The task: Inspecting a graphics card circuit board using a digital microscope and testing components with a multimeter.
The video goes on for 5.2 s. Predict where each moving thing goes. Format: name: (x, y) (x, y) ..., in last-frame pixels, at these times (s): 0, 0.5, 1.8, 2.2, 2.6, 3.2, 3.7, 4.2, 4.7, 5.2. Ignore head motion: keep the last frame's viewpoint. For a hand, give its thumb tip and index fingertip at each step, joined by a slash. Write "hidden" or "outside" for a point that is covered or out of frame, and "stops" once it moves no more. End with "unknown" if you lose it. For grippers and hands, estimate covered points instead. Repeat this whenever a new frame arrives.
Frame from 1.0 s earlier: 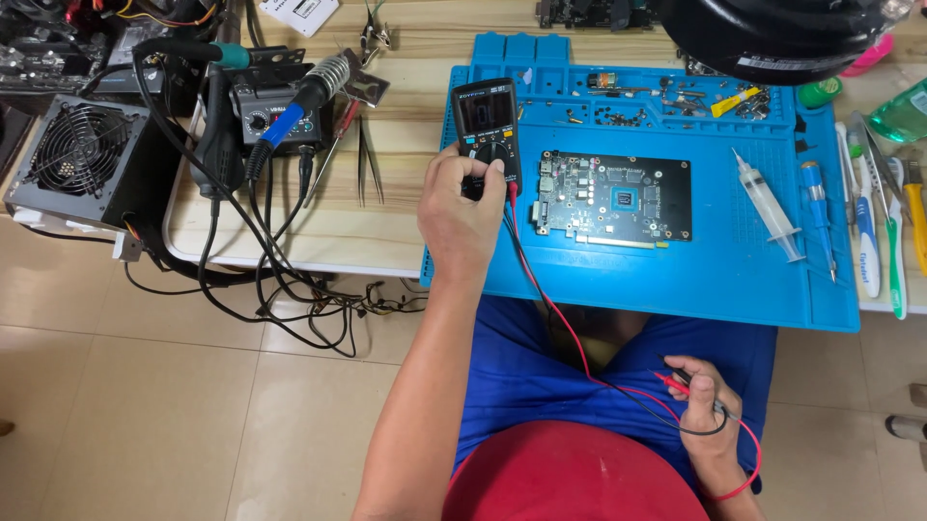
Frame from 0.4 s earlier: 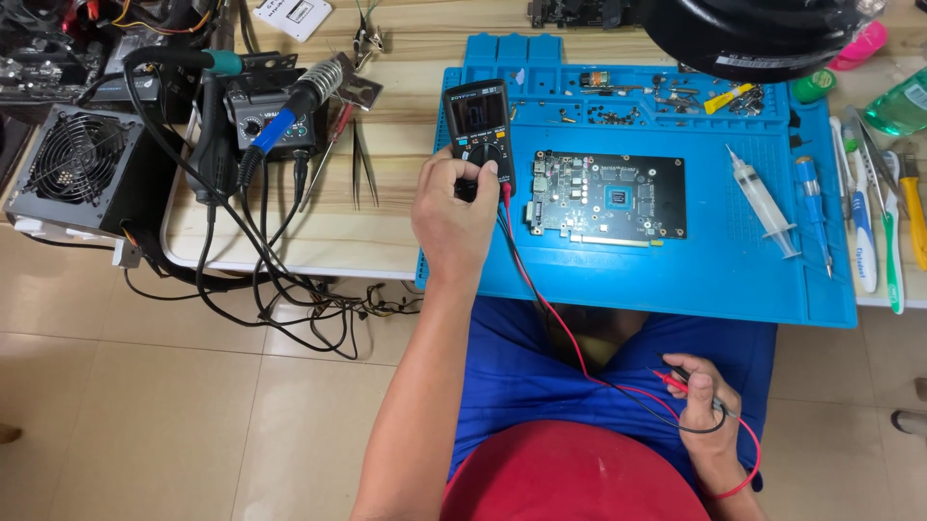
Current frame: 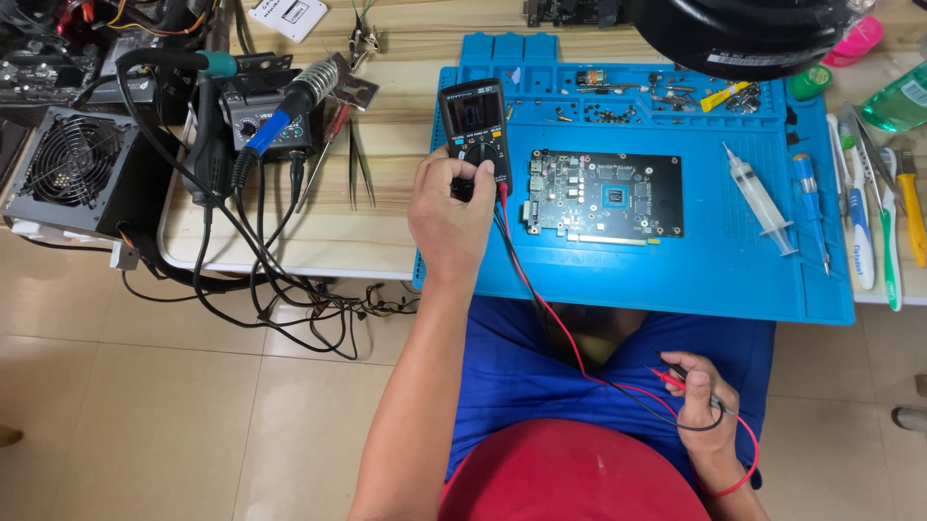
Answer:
black digital multimeter: (477, 136) (477, 135) (478, 135) (478, 135) (466, 139) (471, 140) (469, 149) (475, 147) (440, 195) (441, 193)
red and black test probes: (691, 385) (690, 385) (690, 384) (690, 384) (691, 386) (683, 384) (683, 384) (698, 389) (698, 413) (675, 401)
left hand: (484, 168)/(473, 183) (484, 169)/(474, 183) (486, 169)/(471, 175) (488, 172)/(468, 169) (482, 175)/(431, 148) (483, 173)/(432, 130) (480, 183)/(443, 130) (486, 180)/(448, 129) (444, 214)/(403, 166) (446, 215)/(417, 176)
right hand: (700, 372)/(667, 358) (698, 370)/(666, 358) (699, 371)/(665, 358) (699, 371)/(666, 357) (671, 363)/(666, 351) (663, 365)/(657, 356) (659, 365)/(656, 353) (681, 368)/(663, 366) (686, 389)/(663, 391) (649, 388)/(642, 379)

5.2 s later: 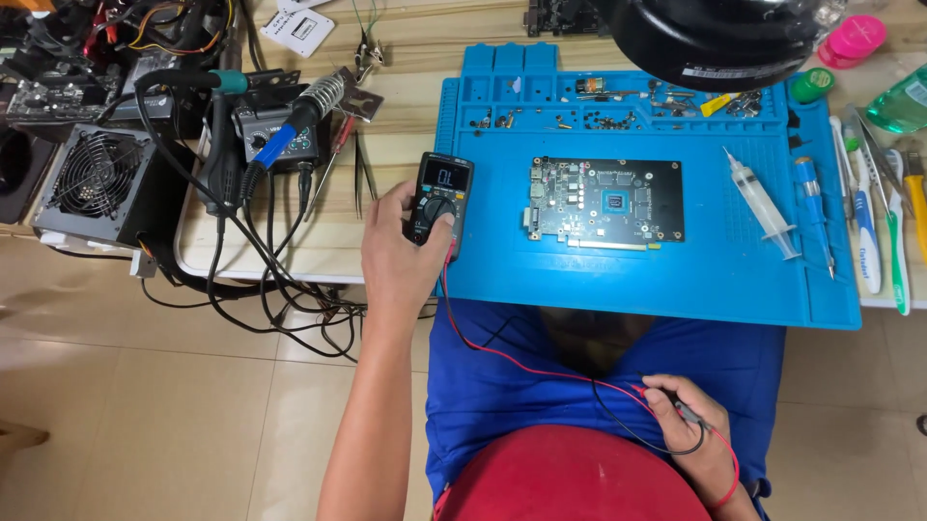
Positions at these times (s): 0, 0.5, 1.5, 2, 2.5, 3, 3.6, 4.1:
black digital multimeter: (439, 200) (407, 188) (385, 186) stops
red and black test probes: (676, 405) (673, 407) (610, 449) (297, 235) (375, 139) (374, 174) (362, 178) (342, 185)
left hand: (444, 221)/(416, 183) (431, 219)/(383, 174) (599, 471)/(590, 465) (302, 247)/(290, 264) (371, 207)/(371, 140) (394, 198)/(332, 149) (375, 203)/(353, 211) (345, 219)/(346, 217)
right hand: (651, 391)/(644, 382) (654, 405)/(638, 406) (639, 437)/(620, 426) (668, 407)/(645, 409) (656, 392)/(638, 392) (659, 295)/(654, 265) (642, 262)/(636, 166) (640, 268)/(624, 156)

